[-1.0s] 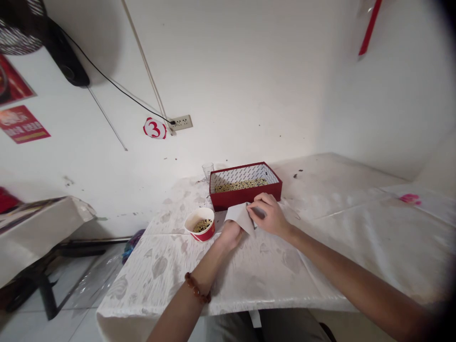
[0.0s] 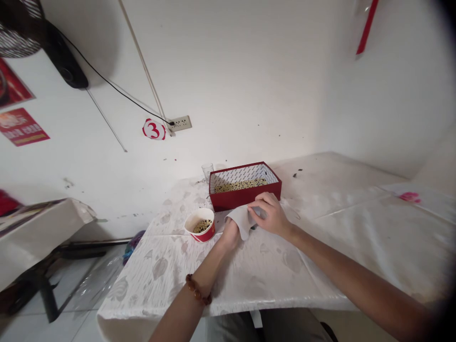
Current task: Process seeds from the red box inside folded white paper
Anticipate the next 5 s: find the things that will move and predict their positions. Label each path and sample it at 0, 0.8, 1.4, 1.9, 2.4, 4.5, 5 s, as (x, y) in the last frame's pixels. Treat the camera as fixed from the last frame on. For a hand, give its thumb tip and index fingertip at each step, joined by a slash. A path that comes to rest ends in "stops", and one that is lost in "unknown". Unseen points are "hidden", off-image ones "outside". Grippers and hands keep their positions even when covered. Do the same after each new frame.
white paper sheet: (241, 219) (242, 219) (241, 220) (240, 220) (240, 219) (233, 209) (237, 215)

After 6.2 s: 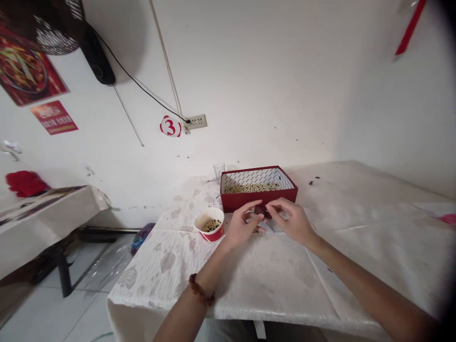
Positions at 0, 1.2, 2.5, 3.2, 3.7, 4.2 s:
dark metal nail clipper: (260, 214) (264, 219) (264, 220) stops
left hand: (266, 216)/(263, 201) (263, 215)/(259, 214) (263, 214)/(265, 215) stops

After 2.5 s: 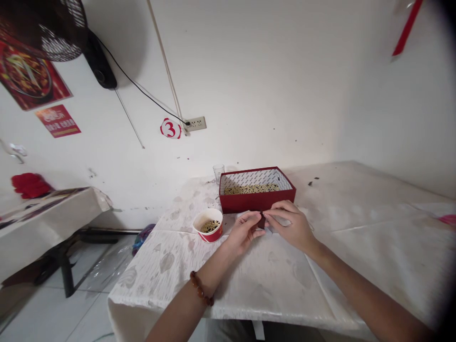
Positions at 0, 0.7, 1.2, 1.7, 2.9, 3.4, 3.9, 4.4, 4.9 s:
left hand: (260, 215)/(263, 216) (263, 219)/(259, 214) (264, 219)/(260, 215) stops

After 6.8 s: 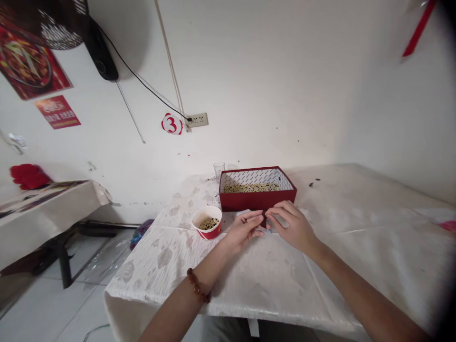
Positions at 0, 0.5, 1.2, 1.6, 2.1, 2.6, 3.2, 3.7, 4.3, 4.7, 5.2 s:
white paper sheet: (244, 214) (244, 214) (244, 214) (244, 214) (244, 214) (244, 214) (244, 214) (244, 214) (244, 214) (252, 216) (257, 220)
dark metal nail clipper: (263, 222) (262, 220) (263, 221) (264, 221) (264, 221) (265, 222) (262, 224) (262, 222) (261, 249) (253, 248) (253, 248)
left hand: (264, 218)/(265, 212) (262, 216)/(263, 211) (264, 218)/(265, 213) (264, 218)/(264, 212) (264, 218)/(265, 212) (264, 219)/(264, 212) (264, 219)/(265, 213) (265, 221)/(267, 214) (270, 232)/(265, 244) (249, 225)/(253, 224) (259, 221)/(255, 213)
right hand: (271, 214)/(268, 215) (271, 215)/(267, 215) (270, 217)/(267, 218) (269, 217)/(266, 218) (269, 217)/(266, 217) (272, 214)/(268, 216) (268, 217)/(266, 219) (269, 216)/(267, 218) (268, 212)/(268, 214) (260, 218)/(260, 219) (261, 217)/(261, 219)

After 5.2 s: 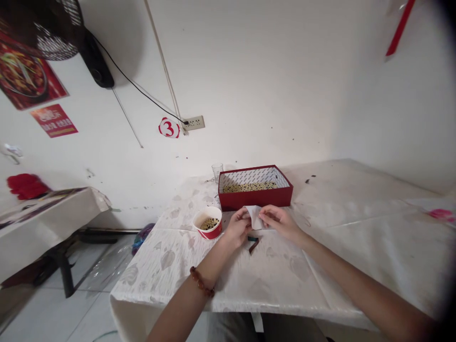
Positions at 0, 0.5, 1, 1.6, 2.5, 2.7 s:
white paper sheet: (254, 217) (254, 218) (258, 223) (259, 226) (262, 227) (259, 223)
left hand: (258, 219)/(254, 212) (262, 216)/(261, 220) (262, 217)/(261, 217) (262, 218)/(263, 220) (263, 217)/(265, 217) (258, 213)/(259, 210)

